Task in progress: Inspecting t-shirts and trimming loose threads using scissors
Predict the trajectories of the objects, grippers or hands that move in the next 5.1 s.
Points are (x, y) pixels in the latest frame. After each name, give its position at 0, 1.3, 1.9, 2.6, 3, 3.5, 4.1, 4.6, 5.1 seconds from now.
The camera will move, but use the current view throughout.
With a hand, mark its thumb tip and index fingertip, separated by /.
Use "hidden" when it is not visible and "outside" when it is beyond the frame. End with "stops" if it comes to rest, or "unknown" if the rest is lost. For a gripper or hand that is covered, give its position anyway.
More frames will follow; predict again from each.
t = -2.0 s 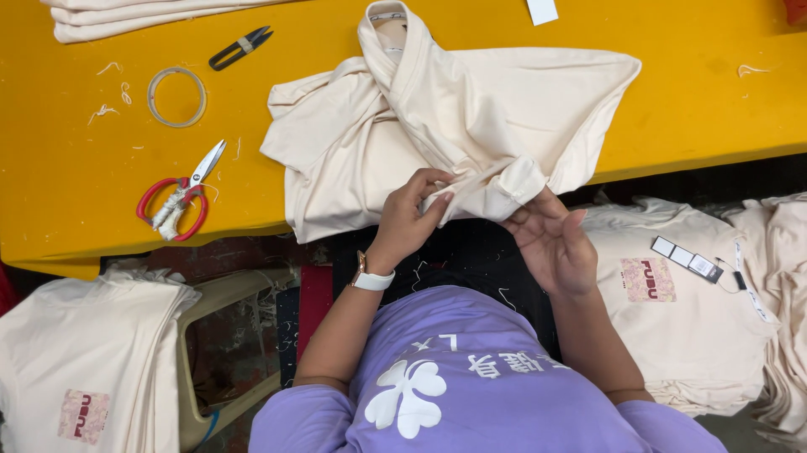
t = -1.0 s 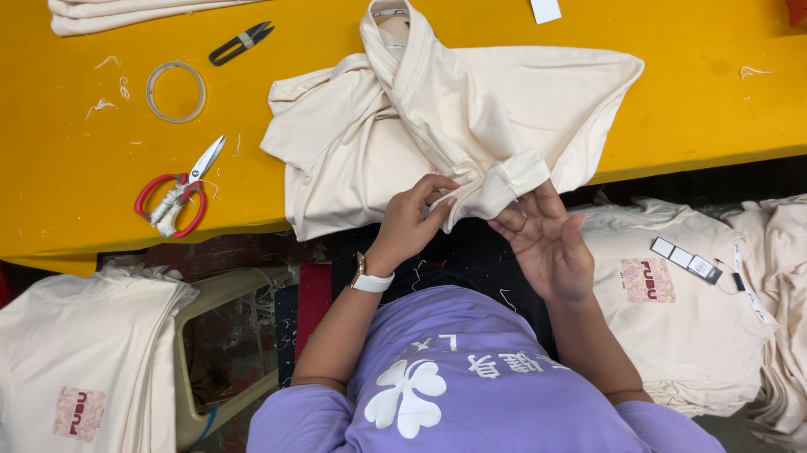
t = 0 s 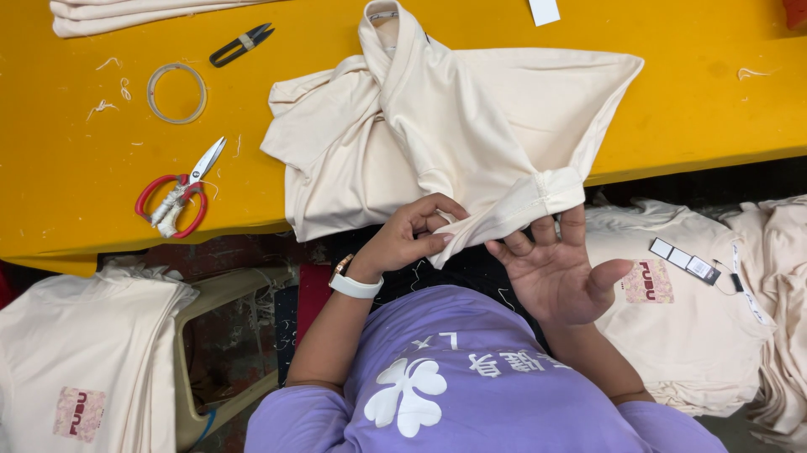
black thread snips: (241, 45) (241, 45) (241, 45) (241, 45) (241, 45) (270, 30) (495, 194) (496, 194) (469, 198)
left hand: (451, 238)/(464, 215) (511, 212)/(495, 200) (505, 193)/(508, 209) (479, 180)/(483, 179) (353, 75)/(366, 75) (270, 31)/(266, 31) (510, 204)/(503, 173) (511, 200)/(503, 172) (506, 196)/(506, 177)
right hand: (624, 271)/(577, 194) (525, 201)/(527, 208) (517, 216)/(531, 205) (512, 216)/(533, 206) (509, 215)/(535, 181) (526, 189)/(544, 150) (517, 201)/(551, 161) (516, 204)/(550, 163) (519, 208)/(545, 171)

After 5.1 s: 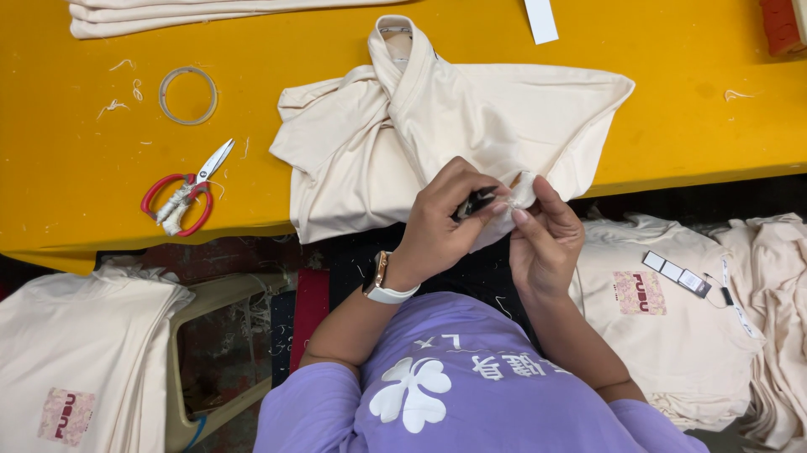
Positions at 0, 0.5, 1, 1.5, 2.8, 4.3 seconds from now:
left hand: (507, 203)/(507, 185) (506, 215)/(504, 199) (499, 204)/(501, 200) (497, 196)/(490, 189) (496, 203)/(499, 196) (485, 209)/(480, 184)
right hand: (518, 218)/(543, 183) (509, 221)/(535, 186) (504, 219)/(528, 179) (503, 222)/(528, 180) (502, 222)/(527, 180) (506, 219)/(522, 174)

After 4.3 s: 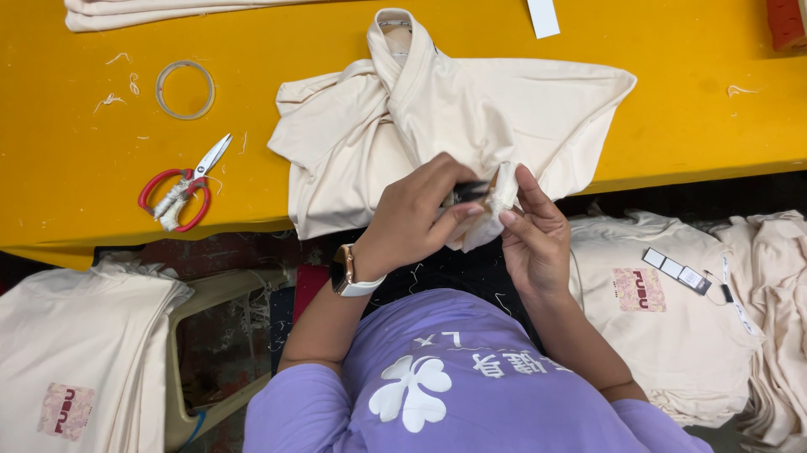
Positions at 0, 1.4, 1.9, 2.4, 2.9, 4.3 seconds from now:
black thread snips: (465, 193) (473, 199) (459, 201) (465, 198) (469, 206) (453, 222)
left hand: (482, 206)/(477, 181) (491, 204)/(484, 197) (487, 204)/(482, 197) (493, 211)/(488, 198) (503, 237)/(483, 207) (483, 238)/(461, 231)
right hand: (504, 216)/(521, 171) (500, 221)/(523, 173) (502, 224)/(531, 175) (503, 228)/(533, 180) (513, 223)/(540, 174) (518, 226)/(543, 177)

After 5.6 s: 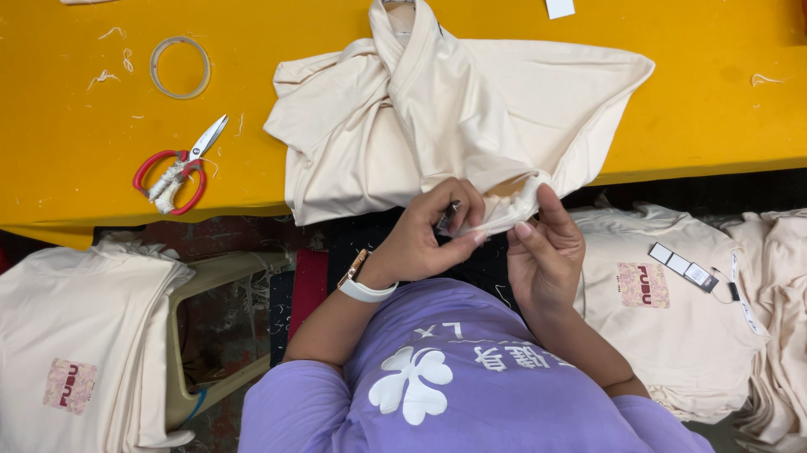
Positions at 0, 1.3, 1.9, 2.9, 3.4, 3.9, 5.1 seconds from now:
cream V-neck t-shirt: (451, 122) (485, 113) (493, 110) (475, 91) (480, 90) (483, 95) (442, 86)
black thread snips: (448, 216) (249, 55) (226, 133) stops
left hand: (487, 239)/(457, 230) (273, 66)/(250, 42) (384, 49)/(375, 20) (291, 39)/outside (297, 46)/(294, 13) (282, 42)/outside (245, 47)/(224, 4)
right hand: (520, 228)/(544, 186) (798, 154)/(803, 138) (413, 9)/outside outside (338, 87)/outside (448, 3)/outside outside

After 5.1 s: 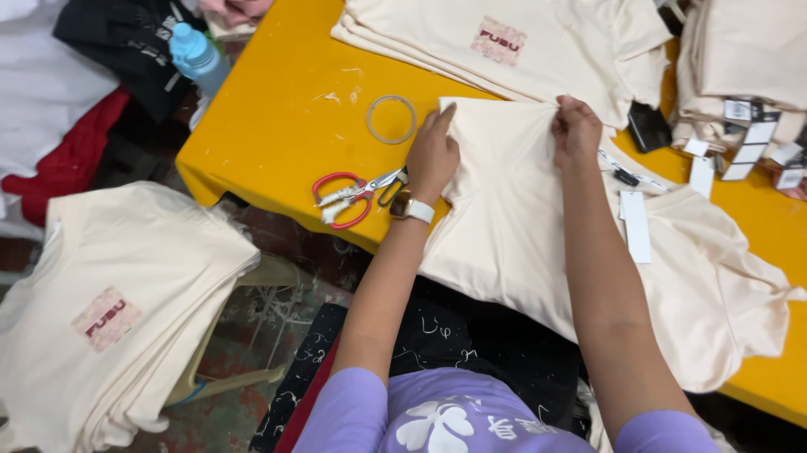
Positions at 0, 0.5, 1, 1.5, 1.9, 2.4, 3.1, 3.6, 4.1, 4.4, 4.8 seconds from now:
cream V-neck t-shirt: (586, 239) (602, 243) (606, 257) (605, 258) (601, 256) stops
black thread snips: (393, 189) (415, 139) (565, 112) (540, 96) (525, 105) (536, 100) (530, 98) (526, 93) (538, 97) (538, 109) (523, 92)
left hand: (448, 138)/(452, 104) (407, 142)/(402, 146) (553, 122)/(546, 117) (543, 109)/(526, 102) (535, 116)/(526, 108) (545, 110)/(536, 104) (539, 109)/(538, 108) (540, 105)/(536, 103) (546, 106)/(537, 100) (542, 120)/(540, 106) (524, 99)/(531, 89)
right hand: (565, 95)/(559, 97) (576, 103)/(575, 102) (572, 108)/(571, 108) (595, 107)/(574, 109) (548, 121)/(548, 124) (558, 120)/(551, 123) (556, 119)/(552, 114) (558, 118)/(551, 122) stops

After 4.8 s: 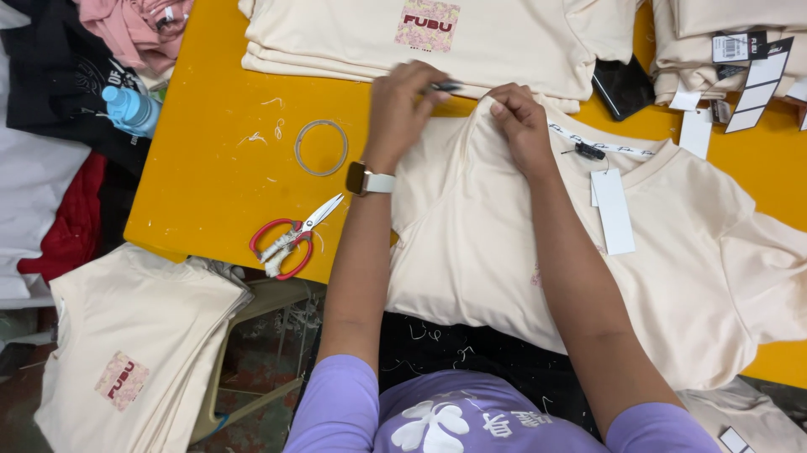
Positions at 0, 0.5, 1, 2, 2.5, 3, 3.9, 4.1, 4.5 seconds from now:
cream V-neck t-shirt: (574, 242) (576, 235) (610, 255) (604, 255) (596, 256) (606, 261) (601, 258) (600, 260) (602, 269)
black thread snips: (440, 87) (404, 143) (370, 196) stops
left hand: (446, 93)/(451, 81) (422, 122)/(379, 115) (566, 224)/(582, 217) (523, 251)/(518, 256) (480, 318)/(475, 312) (442, 302)/(453, 272) (451, 322)/(445, 271) (458, 333)/(469, 289) (487, 372)/(497, 343)
right hand: (491, 103)/(487, 111) (481, 105)/(492, 113) (685, 309)/(685, 308) (592, 329)/(582, 321) (577, 309)/(588, 290) (633, 326)/(619, 302) (635, 337)/(616, 309) (659, 344)/(616, 291) (696, 382)/(637, 299)

